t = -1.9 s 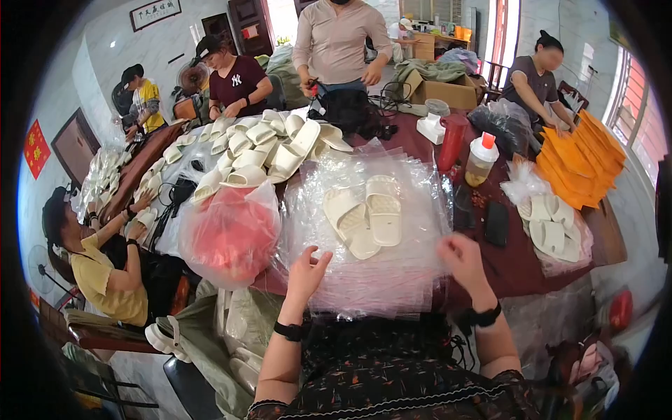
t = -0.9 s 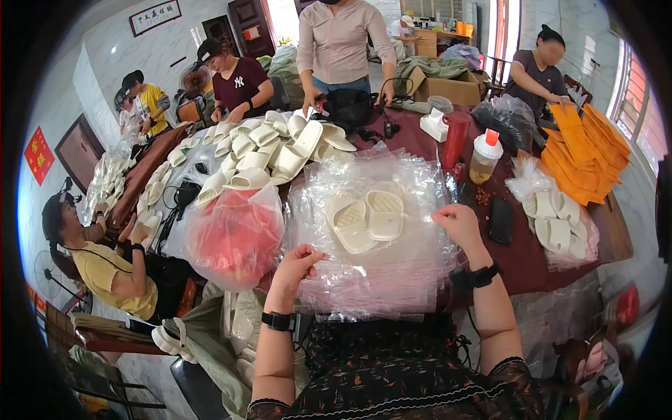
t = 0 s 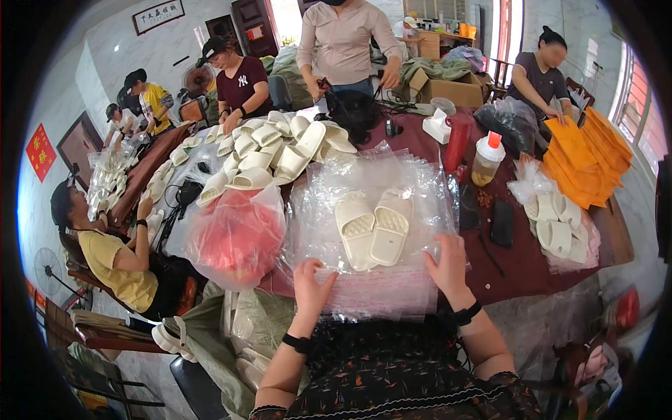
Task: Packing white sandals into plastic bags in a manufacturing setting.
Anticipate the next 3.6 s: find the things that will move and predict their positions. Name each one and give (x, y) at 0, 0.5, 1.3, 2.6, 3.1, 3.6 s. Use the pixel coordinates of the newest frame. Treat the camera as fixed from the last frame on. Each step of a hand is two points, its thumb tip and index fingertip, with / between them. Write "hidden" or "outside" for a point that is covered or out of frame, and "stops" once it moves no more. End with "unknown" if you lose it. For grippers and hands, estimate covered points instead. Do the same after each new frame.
pair of white sandals in clear bag: (374, 229) (374, 225) (374, 225) (360, 213) (314, 211) (179, 290)
left hand: (333, 277)/(320, 265) (364, 286)/(361, 264) (353, 270)/(327, 245) (333, 255)/(341, 252) (284, 271)/(295, 263) (176, 327)/(170, 322)
right hand: (430, 250)/(437, 240) (387, 271)/(387, 253) (398, 251)/(400, 249) (398, 264)/(403, 238) (393, 274)/(404, 252) (400, 275)/(411, 251)

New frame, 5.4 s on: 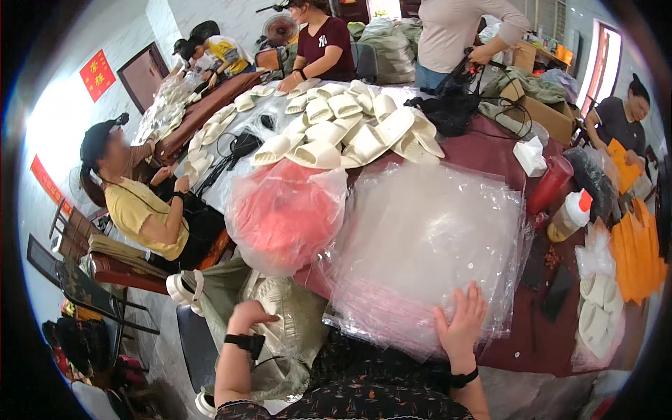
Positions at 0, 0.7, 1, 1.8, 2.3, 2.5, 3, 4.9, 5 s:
pair of white sandals: (299, 152) (292, 151) (294, 121) (455, 253) (457, 259) (457, 259) (446, 248) (460, 335) (463, 332)
left hand: (283, 317)/(269, 321) (297, 149)/(282, 145) (255, 110)/(257, 110) (416, 185)/(416, 190) (412, 305)/(408, 257) (415, 306)/(409, 258) unknown
right hand: (441, 311)/(463, 293) (433, 307)/(455, 289) (430, 308)/(452, 289) (428, 305)/(452, 286) (440, 306)/(456, 280) (468, 306)/(473, 290) (452, 243)/(465, 237) (462, 334)/(471, 334) (465, 329)/(475, 331)

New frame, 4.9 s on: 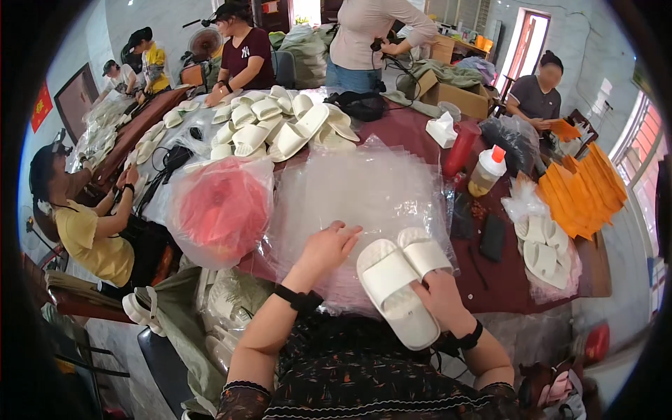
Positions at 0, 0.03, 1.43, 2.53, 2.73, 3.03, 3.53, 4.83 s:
pair of white sandals: (407, 283) (410, 281) (352, 212) (350, 226) stops
clear plastic bag: (362, 215) (362, 215) (359, 220) (354, 228) (354, 230) (353, 230) (360, 229) (358, 226)
left hand: (353, 240)/(355, 228) (356, 242)/(358, 229) (333, 298)/(324, 253) (299, 274)/(300, 268) (291, 266)/(295, 269) (294, 257)/(291, 257) (338, 270)/(340, 249) (343, 272)/(342, 248)
right hand: (411, 288)/(421, 288) (413, 283)/(424, 284) (403, 282)/(402, 274) (413, 267)/(413, 263) (413, 260)/(414, 262) (408, 247)/(409, 251) (408, 247)/(410, 251) (366, 262)/(377, 239)

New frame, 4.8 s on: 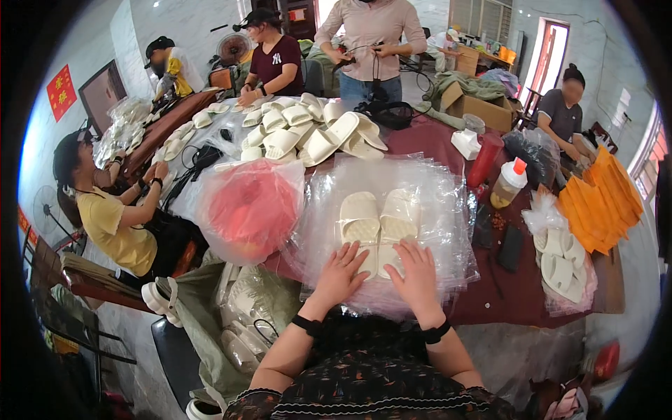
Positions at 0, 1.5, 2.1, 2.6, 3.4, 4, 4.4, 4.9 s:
left hand: (366, 275)/(366, 252) (347, 240)/(343, 231) (356, 257)/(347, 232) (347, 255)/(350, 238) (351, 251)/(343, 251) (374, 252)/(363, 245) (356, 256)/(362, 245) (356, 263)/(363, 249)
right hand: (389, 265)/(401, 244) (384, 275)/(398, 252) (383, 275)/(396, 253) (382, 276)/(396, 254) (386, 276)/(399, 254) (389, 275)/(400, 252) (401, 268)/(426, 238) (406, 256)/(418, 237)

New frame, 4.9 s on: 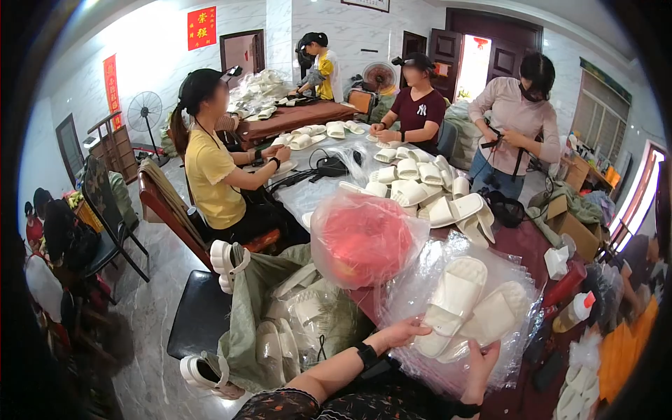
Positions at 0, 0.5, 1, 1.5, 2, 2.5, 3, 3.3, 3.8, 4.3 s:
pair of white sandals: (470, 311) (467, 300) (476, 297) (265, 197) (287, 282) (306, 297) (310, 304) (272, 309) (258, 294) (270, 292)
clear plastic bag: (470, 309) (470, 301) (480, 300) (269, 201) (289, 287) (306, 299) (311, 307) (275, 311) (260, 296) (273, 293)
left hand: (430, 328)/(438, 319) (424, 324)/(429, 317) (406, 327)/(412, 314) (248, 232)/(243, 223) (274, 306)/(269, 302) (336, 303)/(333, 300) (292, 326)/(289, 323) (270, 328)/(265, 326) (264, 322)/(260, 311) (308, 332)/(301, 310)
right hand: (470, 342)/(487, 330) (462, 346)/(477, 332) (449, 354)/(465, 339) (445, 352)/(464, 338) (449, 352)/(465, 337) (450, 353)/(466, 339) stops

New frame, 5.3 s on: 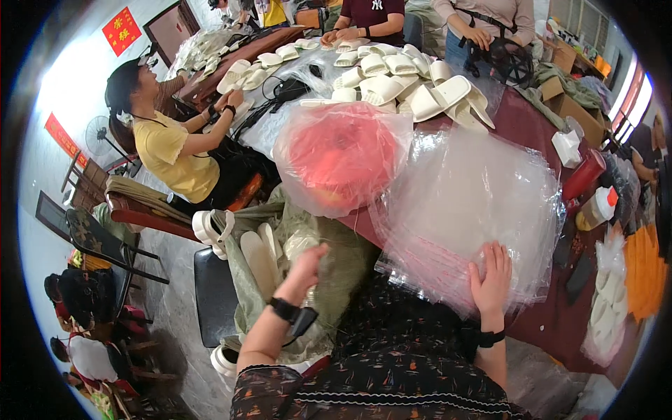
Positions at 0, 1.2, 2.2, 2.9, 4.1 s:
pair of white sandals: (439, 98) (439, 98) (426, 68) (552, 137) (477, 200)
left hand: (324, 244)/(330, 248) (330, 259)/(311, 236) (409, 96)/(408, 90) (490, 127)/(509, 121) (295, 229)/(288, 230)

